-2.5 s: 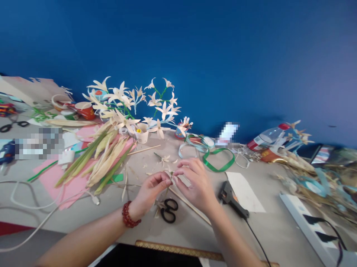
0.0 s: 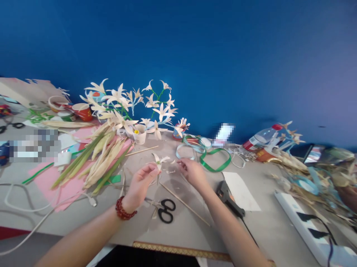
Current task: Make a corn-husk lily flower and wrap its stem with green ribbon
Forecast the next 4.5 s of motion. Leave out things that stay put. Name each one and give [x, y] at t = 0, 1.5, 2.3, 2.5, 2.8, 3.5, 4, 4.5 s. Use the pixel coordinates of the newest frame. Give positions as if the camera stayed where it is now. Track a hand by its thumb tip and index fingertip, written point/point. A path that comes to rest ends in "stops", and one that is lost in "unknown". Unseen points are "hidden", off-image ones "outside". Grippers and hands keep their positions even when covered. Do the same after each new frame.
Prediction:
corn-husk lily flower: [159, 162] [165, 172] [168, 175] stops
left hand: [158, 169]/[156, 172] [166, 179]/[164, 184] [167, 182]/[167, 185] stops
right hand: [179, 166]/[176, 165] [181, 182]/[187, 173] [176, 176]/[173, 177] [176, 175]/[173, 176] [175, 174]/[173, 176] [174, 177]/[171, 179] stops

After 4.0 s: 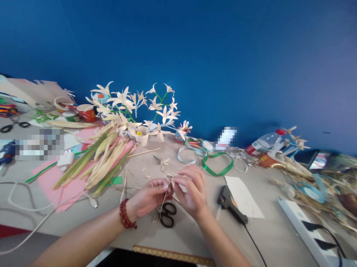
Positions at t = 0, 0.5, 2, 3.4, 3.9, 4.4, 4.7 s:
corn-husk lily flower: [170, 179] [170, 179] [171, 192] [174, 198] [174, 198] [172, 189] [170, 178]
left hand: [169, 186]/[169, 189] [169, 187]/[169, 189] [169, 195]/[171, 198] [171, 200]/[175, 202] [171, 200]/[175, 202] [171, 193]/[172, 198] [169, 186]/[168, 193]
right hand: [176, 181]/[173, 182] [177, 181]/[173, 181] [174, 199]/[176, 193] [175, 204]/[174, 199] [176, 204]/[174, 199] [174, 199]/[173, 191] [182, 187]/[180, 181]

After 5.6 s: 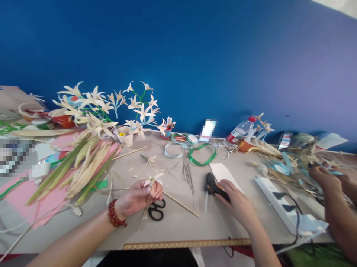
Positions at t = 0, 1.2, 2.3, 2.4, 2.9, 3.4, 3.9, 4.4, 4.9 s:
black hot glue gun: [214, 187] [176, 193] [171, 195] [171, 195] [170, 196] [175, 195] [172, 195] [170, 195] [172, 199]
left hand: [154, 189]/[151, 197] [150, 186]/[148, 192] [151, 186]/[151, 190] [151, 186]/[152, 188] [151, 185]/[154, 185] [150, 186]/[149, 192] [150, 187]/[152, 192] stops
right hand: [218, 193]/[217, 187] [174, 202]/[170, 211] [169, 205]/[167, 201] [169, 205]/[167, 202] [170, 207]/[168, 204] [173, 205]/[170, 208] [171, 204]/[168, 202] [170, 205]/[167, 203] [173, 209]/[171, 208]

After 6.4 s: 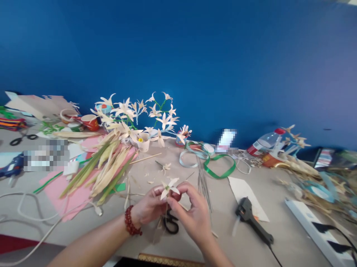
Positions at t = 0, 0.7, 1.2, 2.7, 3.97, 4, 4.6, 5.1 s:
corn-husk lily flower: [168, 188] [169, 196] [172, 199] [176, 205] [180, 205] [180, 205] [181, 206] [181, 202]
left hand: [169, 198]/[173, 197] [170, 203]/[170, 204] [172, 205]/[172, 208] [173, 207]/[176, 213] [176, 207]/[179, 209] stops
right hand: [172, 197]/[176, 200] [174, 201]/[176, 205] [184, 210]/[181, 216] [182, 209]/[188, 206] [188, 208]/[187, 201] [188, 208]/[187, 201] [189, 209]/[187, 203] [189, 206]/[186, 206]

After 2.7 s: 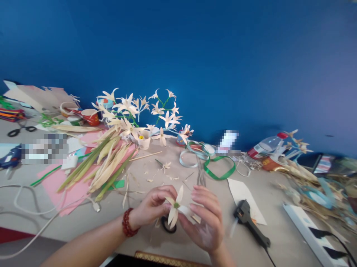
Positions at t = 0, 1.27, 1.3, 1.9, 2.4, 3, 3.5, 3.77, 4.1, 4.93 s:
corn-husk lily flower: [176, 205] [180, 206] [180, 206] [182, 207] [181, 202] [178, 197] [179, 197] [179, 197] [179, 197] [178, 194]
left hand: [174, 207]/[176, 213] [177, 208]/[179, 209] [177, 208]/[179, 209] [178, 209]/[180, 210] [179, 208]/[178, 211] [178, 201]/[175, 204] [179, 203]/[173, 206] [180, 204]/[174, 208] [180, 203]/[174, 207] [178, 201]/[173, 206]
right hand: [183, 210]/[190, 207] [189, 209]/[188, 202] [189, 209]/[188, 202] [189, 210]/[188, 204] [189, 206]/[186, 207] [184, 197]/[182, 195] [184, 199]/[182, 202] [184, 201]/[180, 201] [183, 200]/[178, 199] [194, 203]/[196, 201]

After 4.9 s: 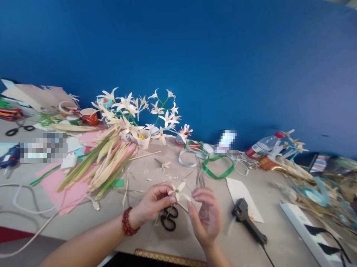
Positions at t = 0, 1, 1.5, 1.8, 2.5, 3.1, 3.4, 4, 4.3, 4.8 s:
corn-husk lily flower: [177, 192] [179, 205] [178, 203] [179, 203] [170, 179] [172, 179] [172, 181] [168, 169] [169, 173] [170, 179]
left hand: [177, 199]/[173, 204] [175, 206]/[180, 209] [174, 204]/[178, 206] [175, 204]/[178, 207] [171, 187]/[169, 192] [171, 188]/[171, 191] [171, 188]/[170, 190] [168, 182]/[165, 184] [169, 186]/[168, 186] [168, 186]/[167, 187]
right hand: [192, 200]/[195, 199] [183, 207]/[181, 208] [182, 209]/[183, 205] [182, 207]/[181, 204] [186, 197]/[187, 207] [179, 185]/[179, 181] [179, 186]/[179, 182] [181, 239]/[182, 247] [187, 202]/[183, 201] [172, 191]/[172, 194]

